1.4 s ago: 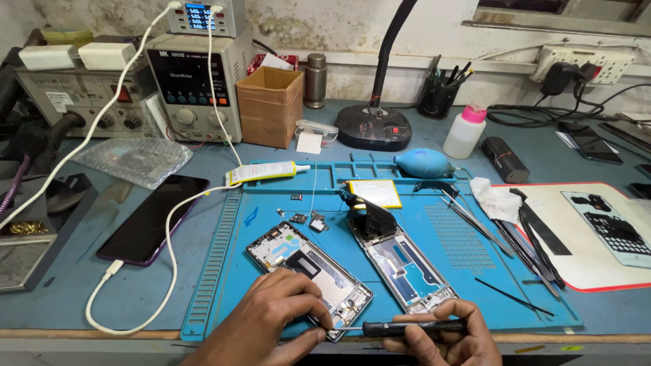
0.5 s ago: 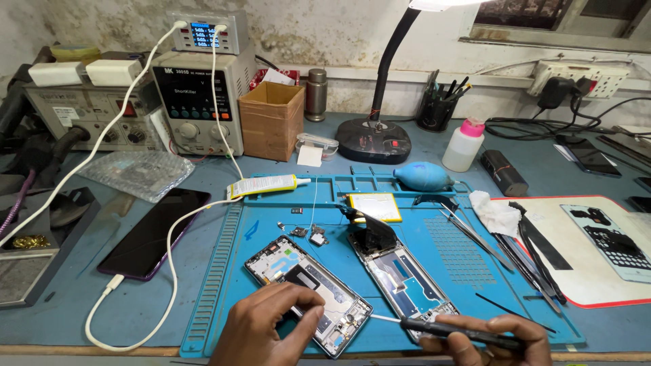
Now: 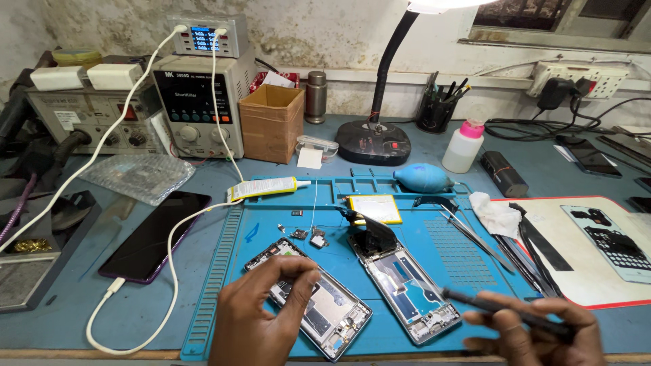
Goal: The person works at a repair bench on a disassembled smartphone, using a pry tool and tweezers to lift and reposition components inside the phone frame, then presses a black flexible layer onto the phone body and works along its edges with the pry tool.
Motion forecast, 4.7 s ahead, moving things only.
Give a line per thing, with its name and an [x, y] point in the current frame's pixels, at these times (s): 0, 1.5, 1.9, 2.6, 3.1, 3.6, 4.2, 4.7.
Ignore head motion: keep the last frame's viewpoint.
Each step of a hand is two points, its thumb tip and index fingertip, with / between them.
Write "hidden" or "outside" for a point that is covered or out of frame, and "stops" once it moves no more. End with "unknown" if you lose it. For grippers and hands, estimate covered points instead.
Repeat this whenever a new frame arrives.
black-handled precision screwdriver: [498, 310] [466, 255] stops
thin antenna cable: [337, 285] [428, 262] [431, 276] [411, 316] stops
left hand: [317, 271]/[313, 264] [403, 290]/[420, 274] [402, 292]/[419, 272] [378, 340]/[401, 327] [399, 353]/[406, 340] [390, 332]/[402, 335] [389, 341]/[393, 339] [388, 335]/[402, 334]
right hand: [509, 306]/[537, 292] [443, 267]/[437, 250] [449, 272]/[436, 255] [435, 319]/[421, 303] [433, 325]/[421, 310] [442, 331]/[418, 310] [431, 326]/[418, 310] [432, 325]/[420, 311]

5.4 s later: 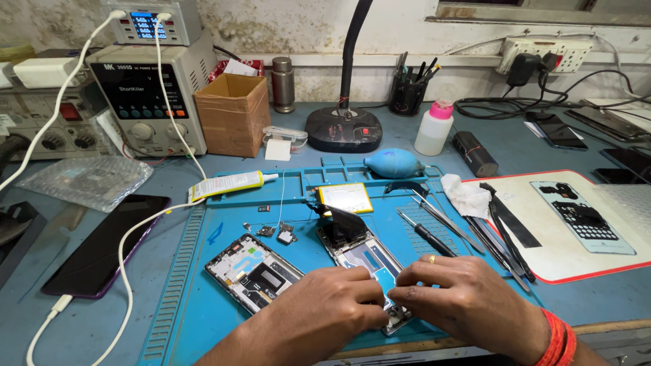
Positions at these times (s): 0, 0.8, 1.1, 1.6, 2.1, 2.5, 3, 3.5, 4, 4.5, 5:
left hand: [366, 324]/[376, 322] [364, 322]/[378, 318] [376, 320]/[380, 308] [376, 320]/[380, 313] [374, 316]/[378, 318] [374, 317]/[376, 319] [369, 319]/[370, 311] [372, 318]/[377, 318] [374, 319]/[376, 315] stops
right hand: [406, 311]/[394, 298] [408, 324]/[401, 297] [397, 342]/[397, 323] [390, 338]/[391, 323] [394, 335]/[396, 323] [389, 337]/[392, 324] [385, 336]/[386, 322] [385, 334]/[387, 320] [388, 336]/[393, 324] [386, 334]/[389, 321] [387, 333]/[388, 319]

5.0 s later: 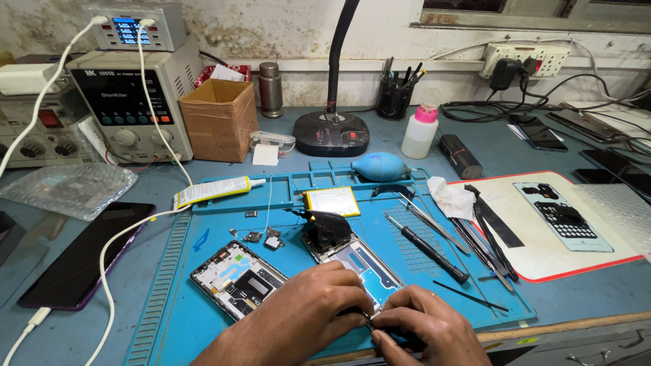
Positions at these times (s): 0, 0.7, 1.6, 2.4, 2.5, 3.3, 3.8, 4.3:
right hand: [378, 336]/[379, 323] [380, 340]/[378, 325] [397, 345]/[375, 330] [404, 339]/[369, 323] [404, 339]/[371, 323] [413, 333]/[375, 322] [415, 333]/[375, 326] [409, 327]/[372, 324]

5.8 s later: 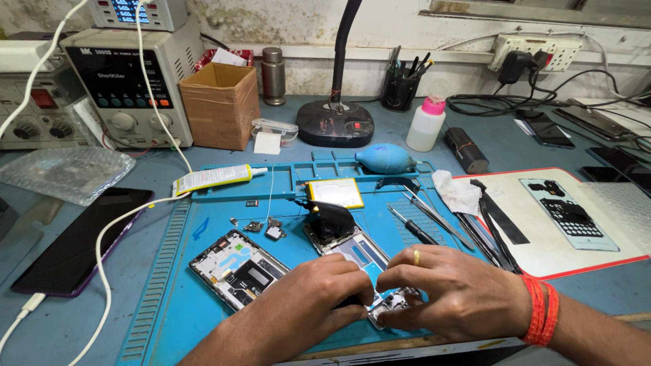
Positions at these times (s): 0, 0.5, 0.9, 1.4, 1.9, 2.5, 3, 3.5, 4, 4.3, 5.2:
black-handled precision screwdriver: [420, 234] [420, 234] [425, 241] [457, 211] [461, 197] [472, 223] [473, 241] [469, 243] [443, 252] [419, 262] [401, 272]
left hand: [364, 323]/[363, 307] [347, 299]/[348, 288] [285, 253]/[287, 243] [311, 251]/[310, 247] [327, 251]/[312, 246] [364, 282]/[343, 238] [360, 287]/[331, 236] [360, 287]/[335, 241] [368, 308]/[363, 270] [361, 316]/[372, 286] [355, 326]/[369, 289]
right hand: [405, 330]/[376, 324] [454, 218]/[438, 199] [428, 255]/[449, 252] [460, 209]/[460, 201] [454, 200]/[451, 195] [475, 233]/[507, 182] [467, 251]/[508, 203] [466, 250]/[506, 205] [445, 269]/[461, 213] [419, 281]/[428, 231] [415, 286]/[398, 244]

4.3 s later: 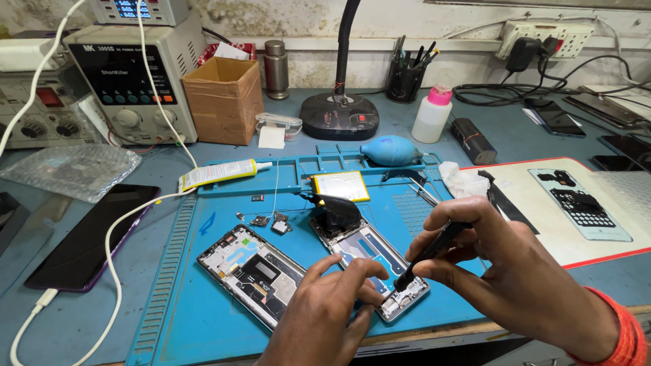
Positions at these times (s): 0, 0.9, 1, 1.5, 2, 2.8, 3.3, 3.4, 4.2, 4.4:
black-handled precision screwdriver: [427, 255] [409, 265] [406, 258] [402, 263] [401, 258] [397, 254] [452, 208] [483, 194] [433, 231] [433, 231]
left hand: [368, 310]/[379, 279] [362, 319]/[376, 282] [360, 317]/[376, 282] [331, 288]/[336, 269] [330, 286]/[337, 271] [331, 289]/[335, 272] [276, 280]/[279, 262] [270, 296]/[270, 275] [308, 343]/[305, 301] [297, 344]/[290, 309]
right hand: [426, 274]/[436, 224] [423, 279]/[405, 237] [400, 274]/[394, 223] [404, 283]/[386, 247] [373, 276]/[372, 230] [392, 271]/[389, 233] [446, 207]/[469, 171] [482, 196]/[508, 171] [459, 238]/[457, 224] [473, 231]/[471, 217]

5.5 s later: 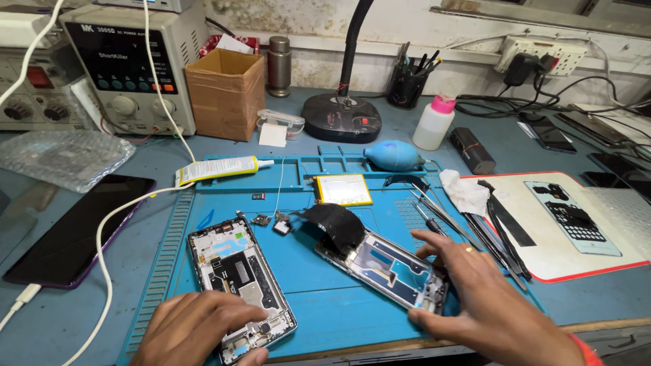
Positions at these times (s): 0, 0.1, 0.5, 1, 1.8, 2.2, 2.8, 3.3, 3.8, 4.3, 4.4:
phone frame with black flexible flap: [382, 268] [384, 275] [377, 291] [381, 291] stops
thin antenna cable: [340, 288] [340, 288] [340, 288] [340, 288] [340, 288] [370, 232] [374, 227] [353, 253] [355, 263] stops
left hand: [263, 345]/[256, 317] [272, 346]/[269, 314] [335, 335]/[344, 244] [354, 258]/[362, 227] [341, 216]/[356, 198] [344, 206]/[359, 208] [343, 220]/[343, 217] [329, 258]/[327, 254] [331, 263]/[330, 259] [332, 269]/[329, 263] [332, 269]/[329, 263]
right hand: [414, 318]/[417, 236] [425, 321]/[418, 240] [440, 311]/[404, 243] [443, 310]/[405, 243] [395, 245]/[392, 219] [399, 246]/[393, 230] [390, 248]/[384, 214] [376, 258]/[370, 248] [376, 265]/[376, 259] stops

